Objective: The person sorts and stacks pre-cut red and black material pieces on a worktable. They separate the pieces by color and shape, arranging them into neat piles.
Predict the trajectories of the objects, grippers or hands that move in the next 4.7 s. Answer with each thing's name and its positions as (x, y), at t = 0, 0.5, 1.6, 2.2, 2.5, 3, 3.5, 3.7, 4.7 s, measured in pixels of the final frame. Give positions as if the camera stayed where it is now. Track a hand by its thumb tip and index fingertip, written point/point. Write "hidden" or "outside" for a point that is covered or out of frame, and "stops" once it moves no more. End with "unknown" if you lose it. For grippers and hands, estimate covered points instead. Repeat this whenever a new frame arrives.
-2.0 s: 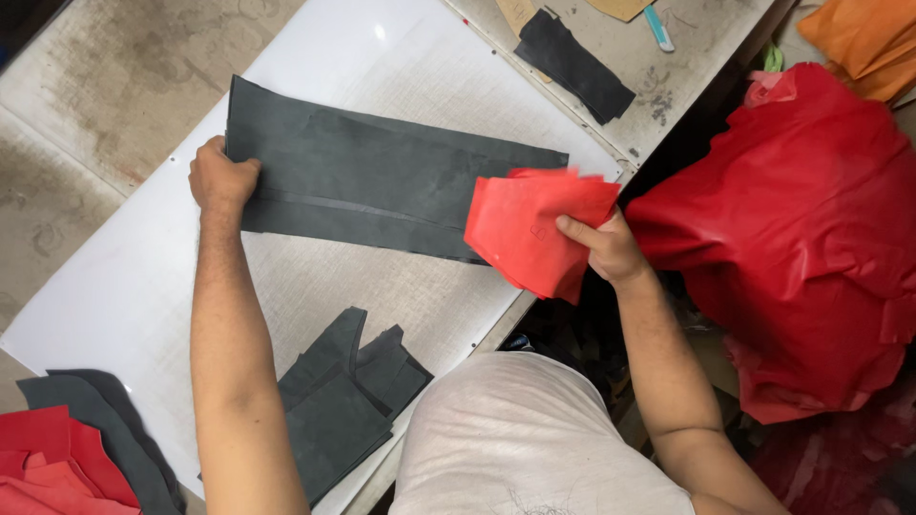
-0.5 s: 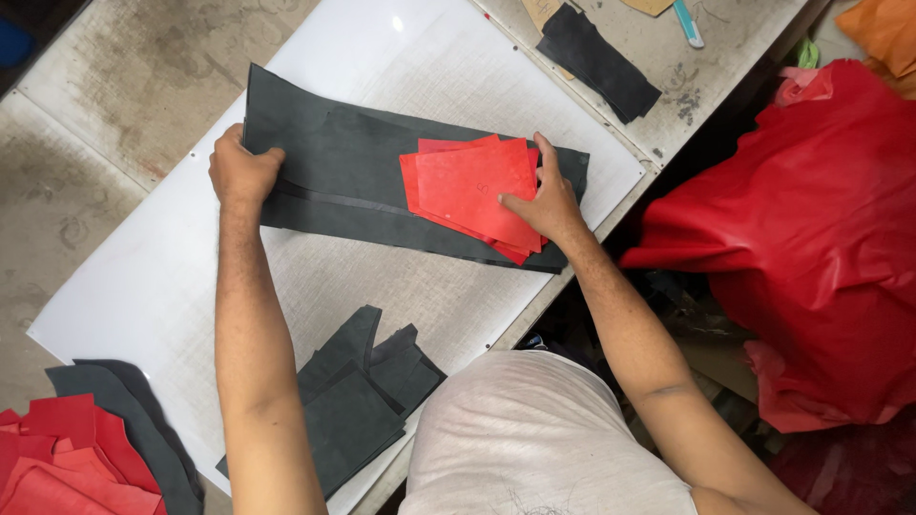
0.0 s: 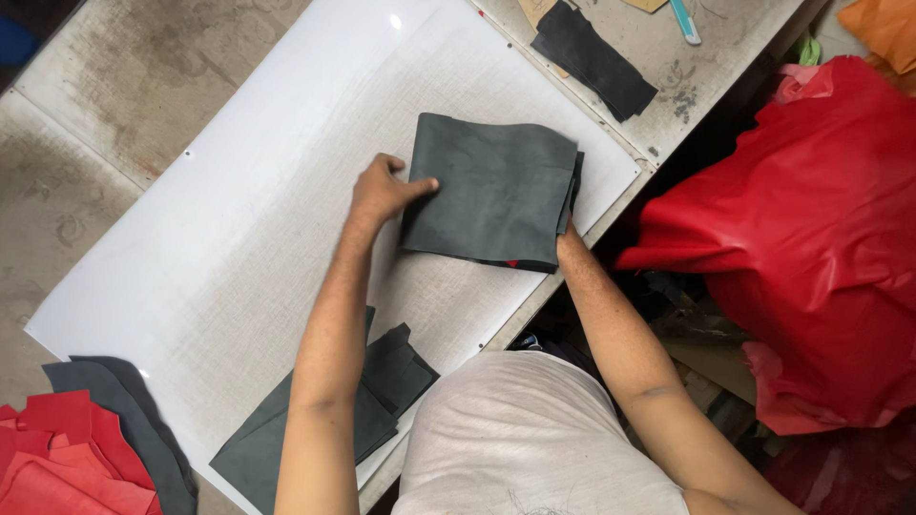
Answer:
stack of long black leather panels: (490, 192) (453, 98) (294, 104) stops
folded notched black leather pieces: (365, 408) (365, 408) (244, 485) (273, 503) (289, 451) (269, 445) (156, 329) (153, 317) (153, 317)
left hand: (432, 180)/(395, 158) (400, 116)/(360, 63) (214, 512)/outside outside (247, 508)/(209, 513) outside (128, 450)/(128, 411) (139, 438)/(114, 420) outside
right hand: (510, 189)/(519, 163) (581, 189)/(587, 170) (250, 461)/(221, 450) (303, 460)/(282, 451) (287, 435)/(272, 416) (285, 410)/(266, 412) (264, 328)/(214, 304) (283, 328)/(252, 308) (280, 331)/(260, 316)

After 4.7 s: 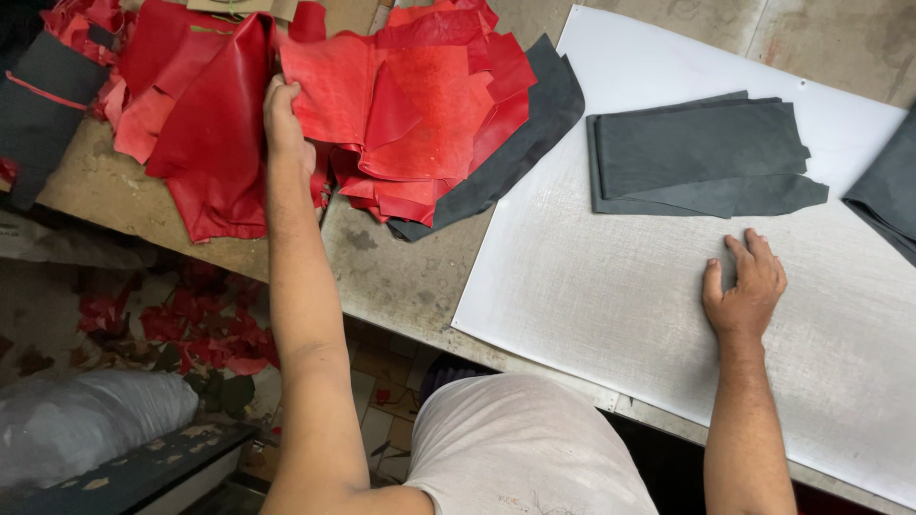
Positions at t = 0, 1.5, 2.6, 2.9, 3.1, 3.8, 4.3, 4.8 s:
wide folded red leather panels: (358, 93) (713, 1) (594, 16) stops
pointed red leather pieces: hidden (377, 124) (461, 249) (448, 196) stops
bunch of dark red leather strips: (334, 142) (334, 142) (334, 142) (334, 142) (334, 142) (329, 128) (322, 143) (289, 149)
left hand: (294, 91)/(297, 92) (420, 175)/(402, 155) (450, 230)/(463, 204) (405, 154)/(384, 126) (445, 182)/(434, 173) (333, 145)/(314, 153) (315, 152)/(287, 133) (266, 114)/(257, 113)
right hand: (715, 263)/(728, 241) outside (518, 244)/(510, 214) (523, 193)/(520, 145) (494, 206)/(500, 166) (518, 233)/(511, 220) (414, 172)/(408, 166) (402, 174)/(398, 172)

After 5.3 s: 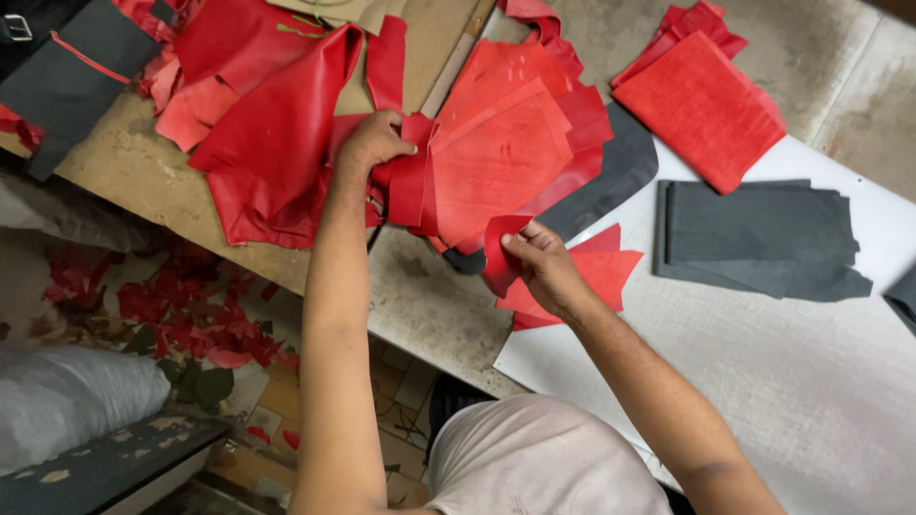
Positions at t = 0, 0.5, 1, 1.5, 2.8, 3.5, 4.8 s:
bunch of dark red leather strips: (405, 172) (436, 186) (525, 229) (594, 282) (592, 339) (486, 317) (438, 280)
curved red leather panels: (498, 157) (498, 157) (498, 157) (498, 157) (498, 157) (498, 157) (577, 199)
left hand: (415, 150)/(406, 127) (438, 172)/(433, 150) (509, 180)/(500, 177) (592, 291)/(603, 246) (492, 111)/(470, 122) (513, 349)/(496, 301) (555, 263)/(578, 257)
right hand: (506, 237)/(497, 231) (499, 251)/(488, 236) (569, 223)/(569, 209) (596, 266)/(611, 224) (627, 325)/(622, 299) (511, 313)/(512, 284) (627, 382)/(653, 364)

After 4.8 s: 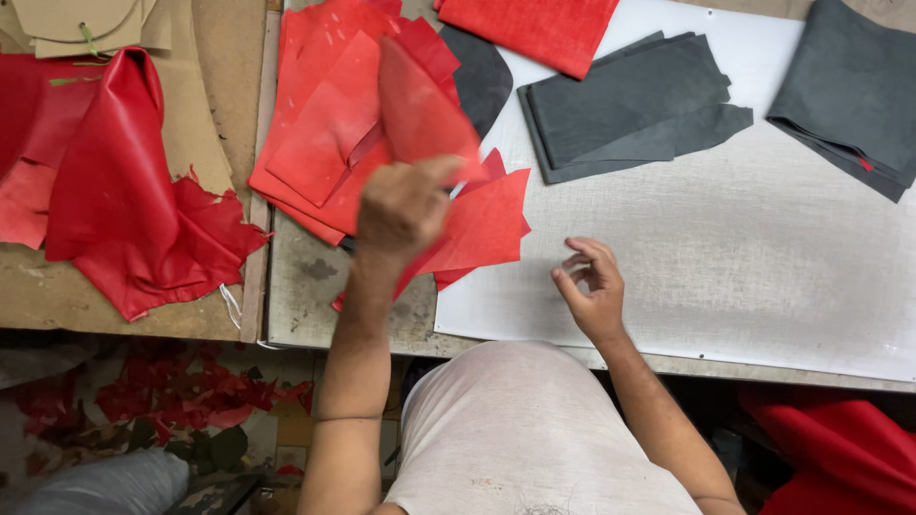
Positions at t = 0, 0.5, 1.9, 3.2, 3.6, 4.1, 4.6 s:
stack of long black leather panels: (850, 93) (850, 93) (850, 93) (796, 93) (739, 53) (725, 52) (725, 52)
curved red leather panels: (425, 122) (572, 286) (554, 272) stops
narrow folded red leather band: (326, 129) (326, 129) (909, 320) (826, 296) (819, 295) (804, 295) (778, 283)
left hand: (429, 191)/(442, 175) (455, 226)/(453, 204) (809, 259)/(822, 217) outside (732, 30)/(690, 1) (908, 109)/outside outside
right hand: (558, 268)/(575, 241) (610, 303)/(604, 286) (892, 357)/(892, 312) outside outside outside outside

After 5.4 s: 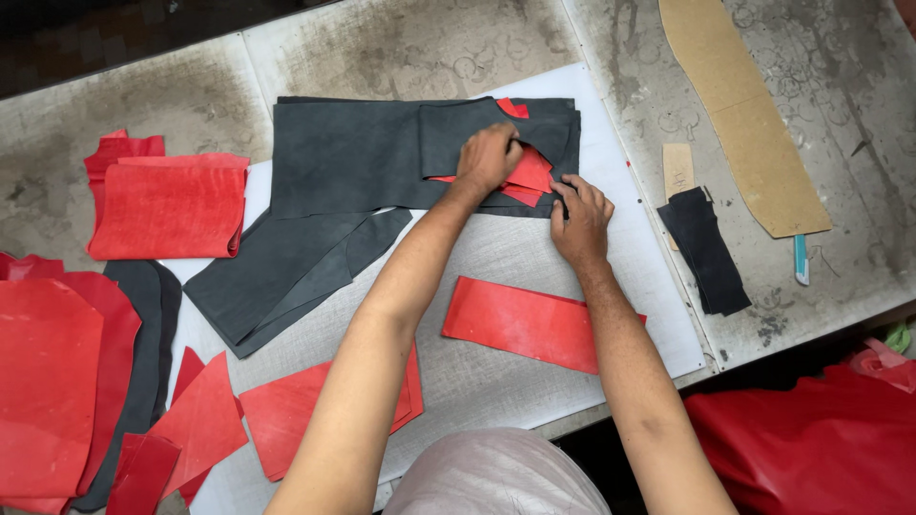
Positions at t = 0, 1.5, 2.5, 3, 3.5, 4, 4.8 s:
large red leather panel: (46, 379) (46, 379) (46, 379) (46, 379) (49, 365) (58, 361) (91, 335)
large two-tone red leather panel: (117, 343) (117, 343) (117, 343) (117, 343) (117, 343) (117, 343) (65, 337)
left hand: (509, 142)/(507, 137) (401, 305)/(380, 272) (53, 398)/(32, 384) outside outside outside outside
right hand: (558, 206)/(554, 186) (541, 249)/(538, 235) (335, 425)/(325, 408) (354, 411)/(352, 395) (352, 411)/(350, 396) (349, 414)/(348, 400) (343, 418)/(344, 404)

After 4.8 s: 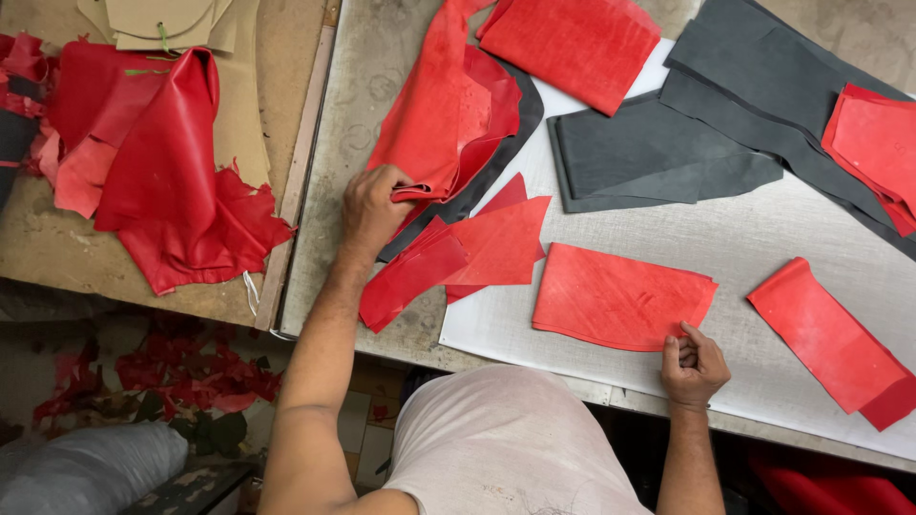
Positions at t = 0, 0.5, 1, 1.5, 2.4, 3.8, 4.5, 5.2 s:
large red leather panel: (437, 122) (408, 170) (270, 105) (310, 89) (306, 143) (211, 168) (520, 276) (509, 264)
large red leather panel: hidden hidden (294, 63) (395, 164) (387, 164) (362, 136) stops
large two-tone red leather panel: (484, 122) (475, 114) (446, 158) stops
left hand: (421, 196)/(409, 177) (354, 166)/(358, 166) (209, 83)/(211, 95) (147, 7)/(160, 5) (222, 121)/(219, 116) (86, 154)/(110, 91) (528, 281)/(538, 233) (452, 225)/(450, 217)
right hand: (671, 334)/(683, 325) (666, 334)/(676, 325) (674, 324)/(681, 314) (512, 302)/(508, 274) outside/(572, 507) (515, 343)/(505, 324) (610, 284)/(560, 267) (567, 301)/(584, 271)

